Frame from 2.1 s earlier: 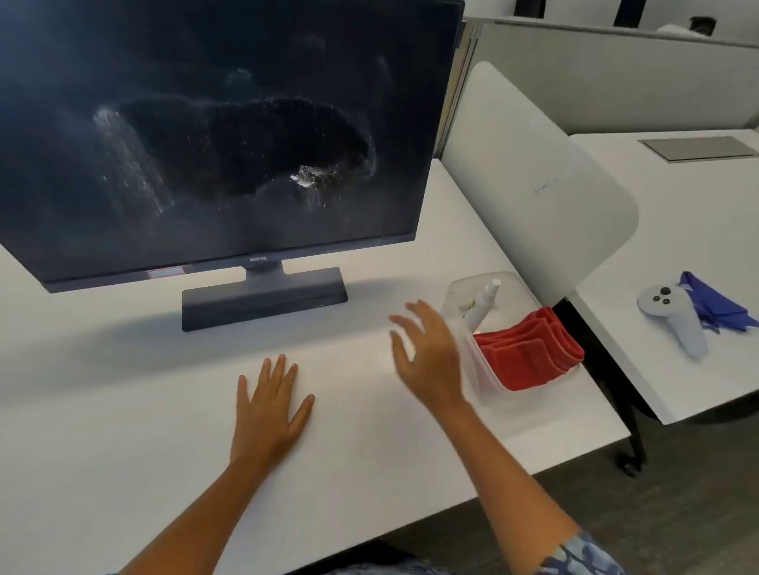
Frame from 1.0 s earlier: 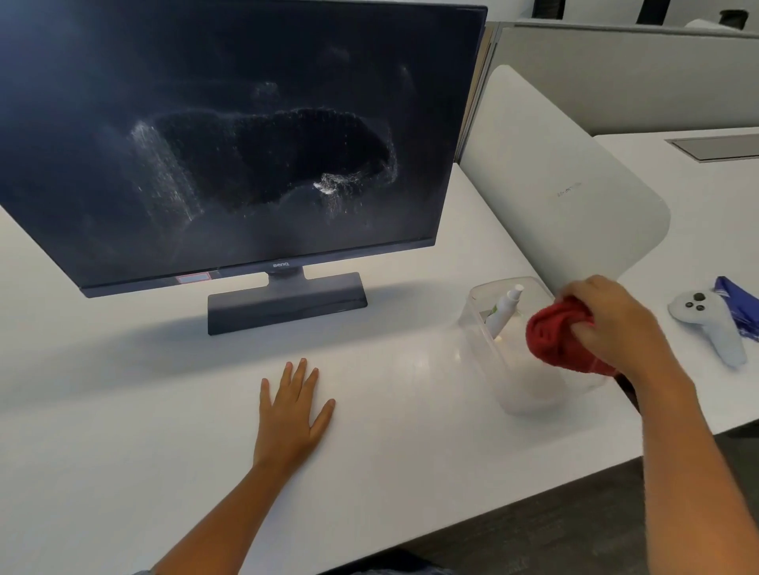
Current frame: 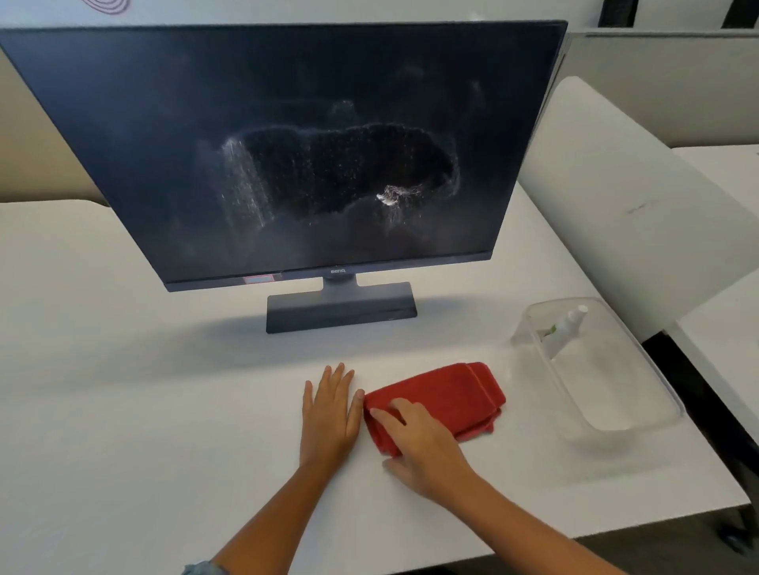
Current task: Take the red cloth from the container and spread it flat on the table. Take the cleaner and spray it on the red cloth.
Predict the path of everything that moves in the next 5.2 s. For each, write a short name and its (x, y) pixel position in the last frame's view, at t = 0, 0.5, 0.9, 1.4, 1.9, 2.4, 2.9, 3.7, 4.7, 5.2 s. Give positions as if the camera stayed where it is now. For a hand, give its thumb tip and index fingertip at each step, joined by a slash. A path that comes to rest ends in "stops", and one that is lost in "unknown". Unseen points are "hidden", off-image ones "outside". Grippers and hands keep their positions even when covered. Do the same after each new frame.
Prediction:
red cloth: (436, 404) (427, 405) (411, 390) (414, 384) (405, 405) stops
small white spray bottle with green label: (563, 332) (563, 332) (563, 332) (563, 332) (563, 332) (564, 332) (530, 354) (431, 421) (428, 432) (427, 424)
left hand: (361, 392)/(351, 366) (359, 392)/(351, 368) (364, 393)/(343, 363) (368, 399)/(358, 369) (380, 407)/(370, 368) stops
right hand: (391, 458)/(381, 409) (420, 430)/(414, 417) (401, 318)/(395, 307) (406, 411)/(412, 377) (454, 355)/(472, 317) (558, 321)/(569, 326) (529, 295)/(517, 316) (420, 362)/(394, 373) (411, 386)/(400, 380) (423, 364)/(401, 382)

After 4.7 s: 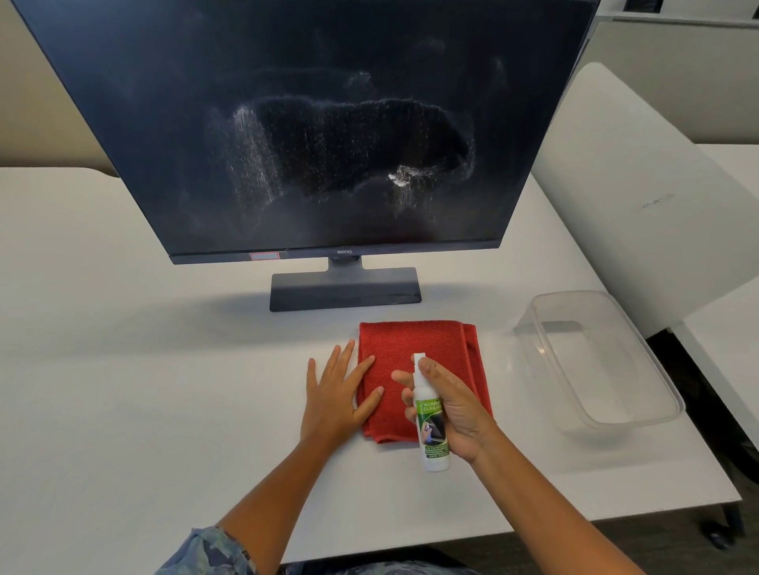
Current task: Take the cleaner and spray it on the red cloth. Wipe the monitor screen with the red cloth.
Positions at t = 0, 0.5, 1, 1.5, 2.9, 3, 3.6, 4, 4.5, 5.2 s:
red cloth: (421, 377) (421, 377) (421, 377) (421, 377) (421, 377) (421, 377) (421, 377) (388, 404) (325, 413) (94, 12)
small white spray bottle with green label: (429, 415) (427, 408) (427, 393) (431, 411) (502, 387) (499, 387) (494, 392) (494, 392) (494, 392) hidden
left hand: (378, 385)/(369, 353) (378, 386)/(369, 354) (378, 386)/(368, 353) (378, 387)/(367, 353) (350, 382)/(360, 352) (349, 382)/(359, 352) (352, 384)/(359, 354) (338, 402)/(346, 359) (281, 371)/(262, 344) outside
right hand: (415, 369)/(404, 363) (427, 348)/(404, 365) (406, 339)/(412, 370) (405, 361)/(416, 393) (479, 385)/(492, 376) (474, 388)/(489, 377) (497, 340)/(543, 304) (349, 358)/(343, 328) (322, 363)/(325, 359) (359, 114)/(324, 97)

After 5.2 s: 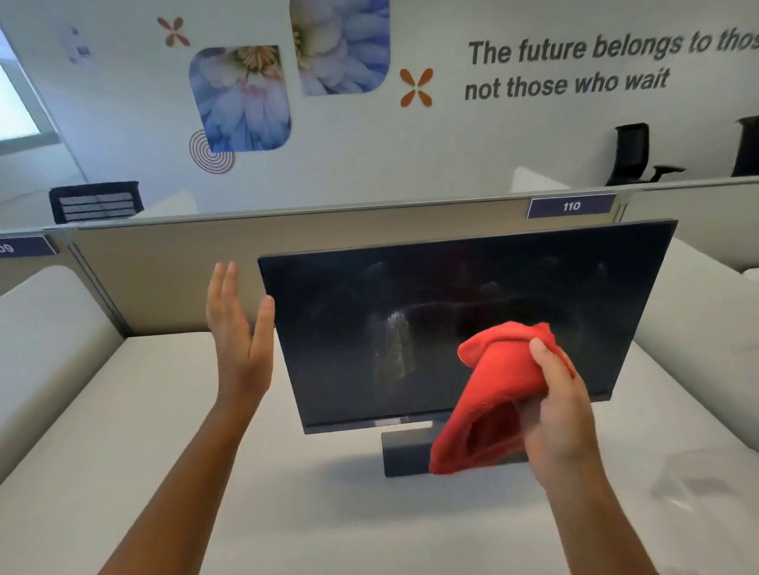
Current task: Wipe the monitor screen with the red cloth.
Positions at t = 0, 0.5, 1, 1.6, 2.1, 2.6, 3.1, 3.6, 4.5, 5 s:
red cloth: (500, 391) (427, 310) (426, 309) (443, 366) (385, 325) (440, 305) (339, 299) (344, 392) (354, 362) (488, 291)
left hand: (266, 299)/(237, 264) (301, 257)/(304, 249) (380, 306)/(373, 296) (472, 304)/(490, 295) (380, 263)/(384, 246) (313, 256)/(312, 243) (289, 244)/(300, 257) (284, 237)/(295, 261) (314, 260)/(306, 243) (314, 258)/(309, 244)
right hand: (532, 340)/(509, 334) (368, 327)/(384, 297) (374, 325)/(404, 287) (415, 375)/(444, 346) (357, 331)/(383, 292) (427, 285)/(473, 252) (289, 302)/(319, 257) (310, 404)/(304, 365) (319, 362)/(326, 322) (459, 279)/(499, 247)

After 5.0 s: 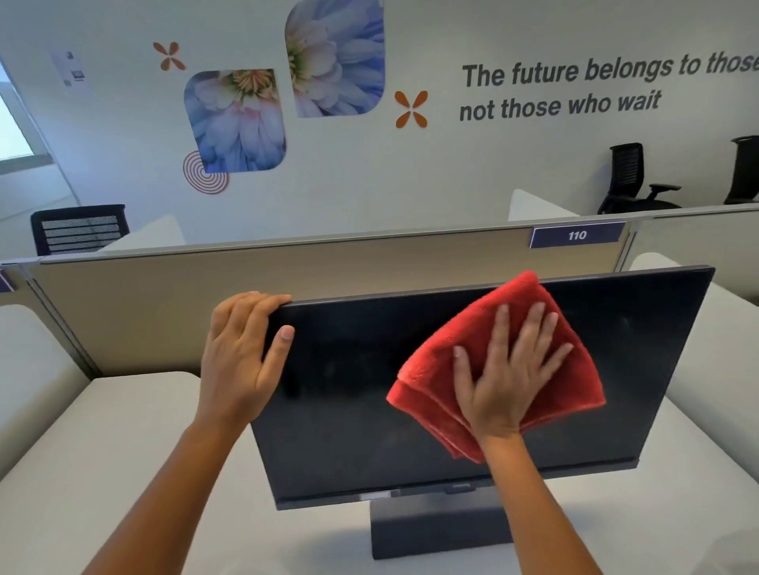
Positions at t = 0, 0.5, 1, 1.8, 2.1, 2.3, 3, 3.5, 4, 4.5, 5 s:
red cloth: (498, 365) (605, 365) (349, 436) (582, 413) (544, 448) (524, 448) (473, 426) (475, 442) (437, 378) (344, 467) (478, 467)
left hand: (284, 320)/(281, 299) (282, 314)/(286, 300) (276, 315)/(277, 302) (281, 314)/(281, 298) (277, 316)/(278, 300) (277, 317)/(279, 301) (274, 313)/(280, 298) (272, 310)/(281, 297) (275, 315)/(279, 300) stops
right hand: (461, 337)/(508, 300) (606, 322)/(641, 312) (310, 444)/(305, 397) (544, 386)/(608, 360) (520, 414)/(578, 405) (502, 406)/(564, 393) (414, 426)/(458, 378) (423, 435)/(430, 390) (373, 376)/(401, 324) (300, 494)/(284, 450) (427, 468)/(437, 426)

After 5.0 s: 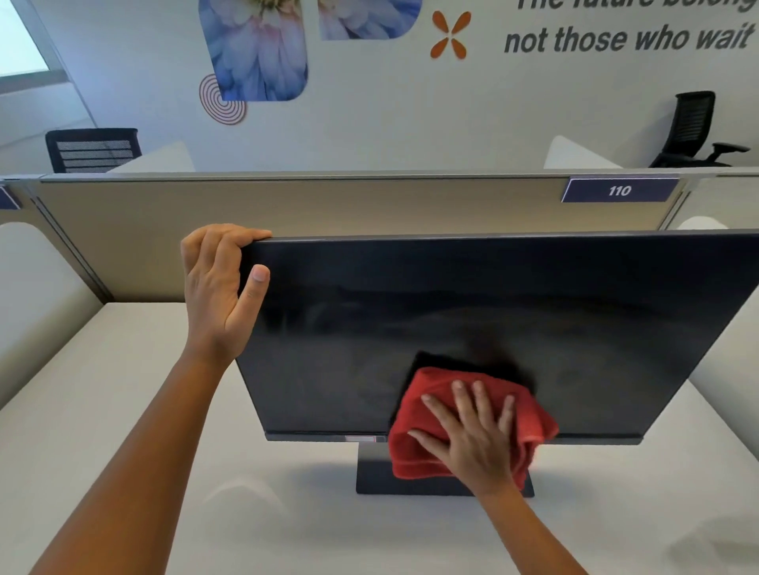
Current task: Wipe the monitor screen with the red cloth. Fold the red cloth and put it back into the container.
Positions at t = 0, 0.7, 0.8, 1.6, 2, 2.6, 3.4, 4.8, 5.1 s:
red cloth: (467, 424) (633, 364) (652, 334) (316, 365) (353, 417) (658, 351) (537, 400) outside outside
left hand: (254, 253)/(261, 236) (255, 247)/(264, 231) (255, 246)/(265, 231) (254, 255)/(266, 235) (257, 253)/(268, 236) (257, 256)/(273, 234) (508, 407)/(480, 345) outside outside
right hand: (416, 420)/(430, 380) (598, 319)/(697, 302) (617, 288)/(719, 271) (245, 369)/(236, 322) (318, 422)/(302, 384) (653, 310)/(732, 305) (506, 363)/(559, 361) outside outside

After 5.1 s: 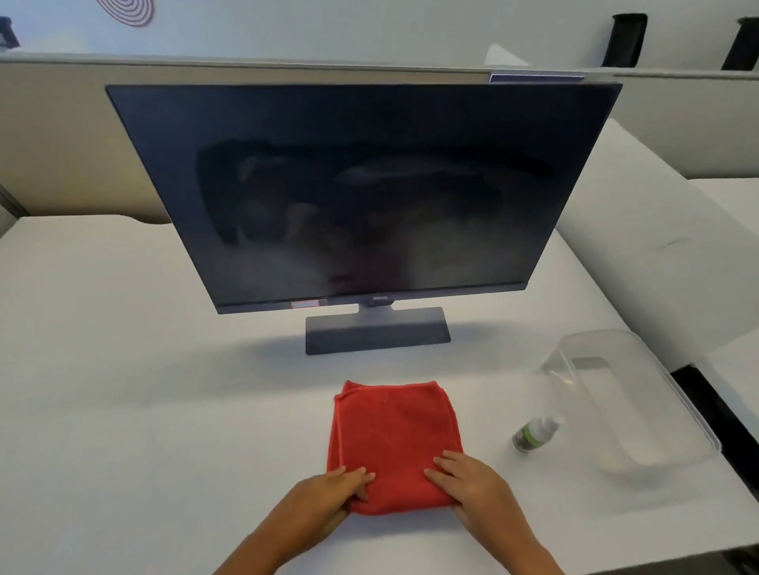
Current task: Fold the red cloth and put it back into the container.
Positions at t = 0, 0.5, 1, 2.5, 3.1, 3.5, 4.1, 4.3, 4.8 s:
red cloth: (395, 446) (419, 474) (407, 453) (424, 454) (440, 443) (623, 357) (665, 395) (660, 412) (648, 434)
left hand: (352, 507)/(371, 480) (378, 507)/(387, 485) (364, 439)/(357, 420) (390, 456)/(359, 447) (397, 418)/(396, 410) (368, 413)/(376, 409) (391, 454)/(396, 450) (395, 464)/(401, 457) (396, 467)/(404, 458)
right hand: (459, 526)/(429, 490) (469, 509)/(460, 484) (440, 424)/(447, 411) (407, 510)/(402, 452) (411, 466)/(414, 416) (643, 335)/(648, 318) (603, 414)/(613, 405) (603, 425)/(613, 429) (607, 452)/(599, 437)

